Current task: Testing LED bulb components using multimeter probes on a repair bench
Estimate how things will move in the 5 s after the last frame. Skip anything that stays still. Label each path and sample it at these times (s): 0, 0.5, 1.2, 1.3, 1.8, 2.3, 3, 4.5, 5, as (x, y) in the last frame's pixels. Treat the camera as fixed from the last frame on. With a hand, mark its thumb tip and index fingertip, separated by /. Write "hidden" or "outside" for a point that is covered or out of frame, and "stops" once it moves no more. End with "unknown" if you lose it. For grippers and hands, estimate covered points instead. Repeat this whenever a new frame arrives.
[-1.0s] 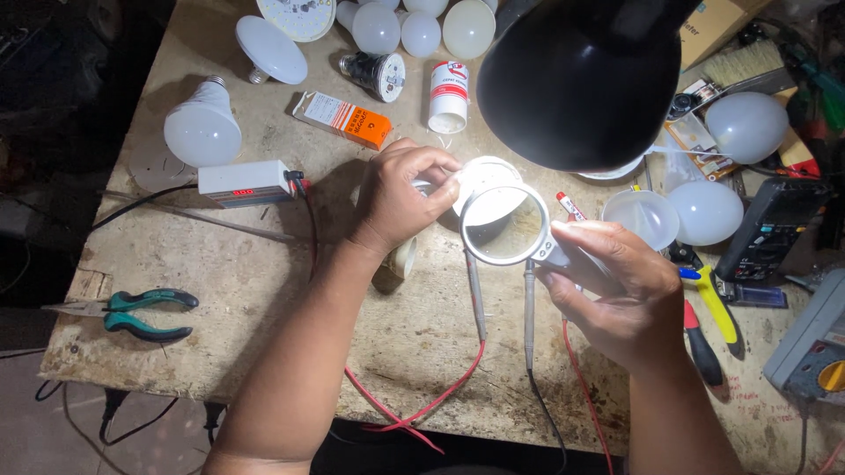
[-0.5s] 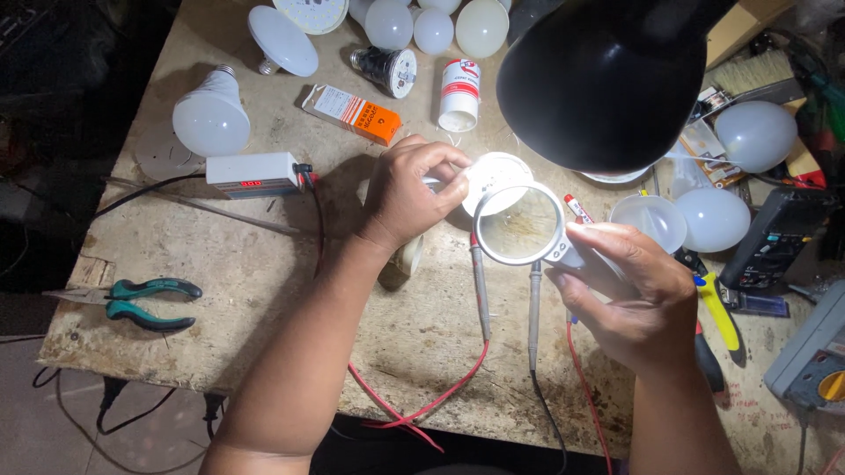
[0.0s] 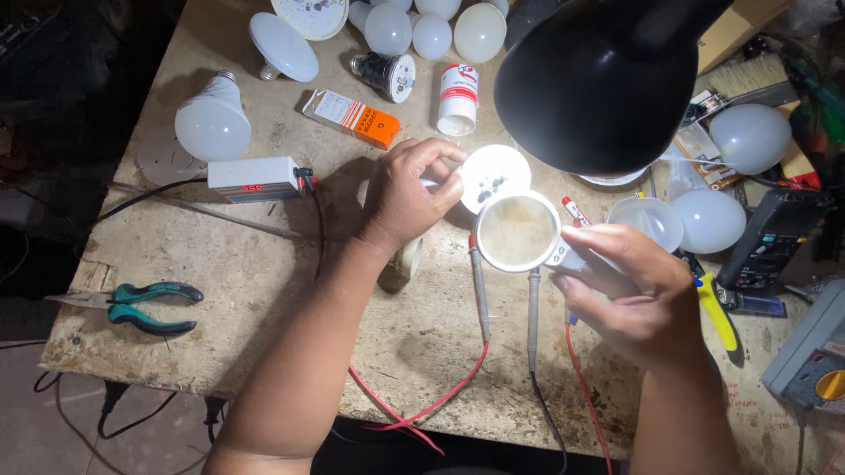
white handheld magnifying glass: (544, 244) (514, 309) (543, 281) (533, 288) (533, 291) (521, 292) (511, 300) (494, 321) (522, 262)
left hand: (461, 174)/(461, 165) (458, 173)/(461, 161) (456, 174)/(464, 162) (457, 175)/(465, 163) (461, 179)/(467, 166) (456, 178)/(462, 165) (458, 177)/(462, 166) (453, 175)/(457, 146) (449, 175)/(461, 135)
right hand: (559, 281)/(567, 240) (542, 324)/(519, 289) (567, 303)/(547, 267) (557, 306)/(538, 271) (556, 311)/(535, 273) (544, 314)/(525, 276) (537, 318)/(514, 281) (524, 338)/(499, 311) (545, 284)/(528, 255)

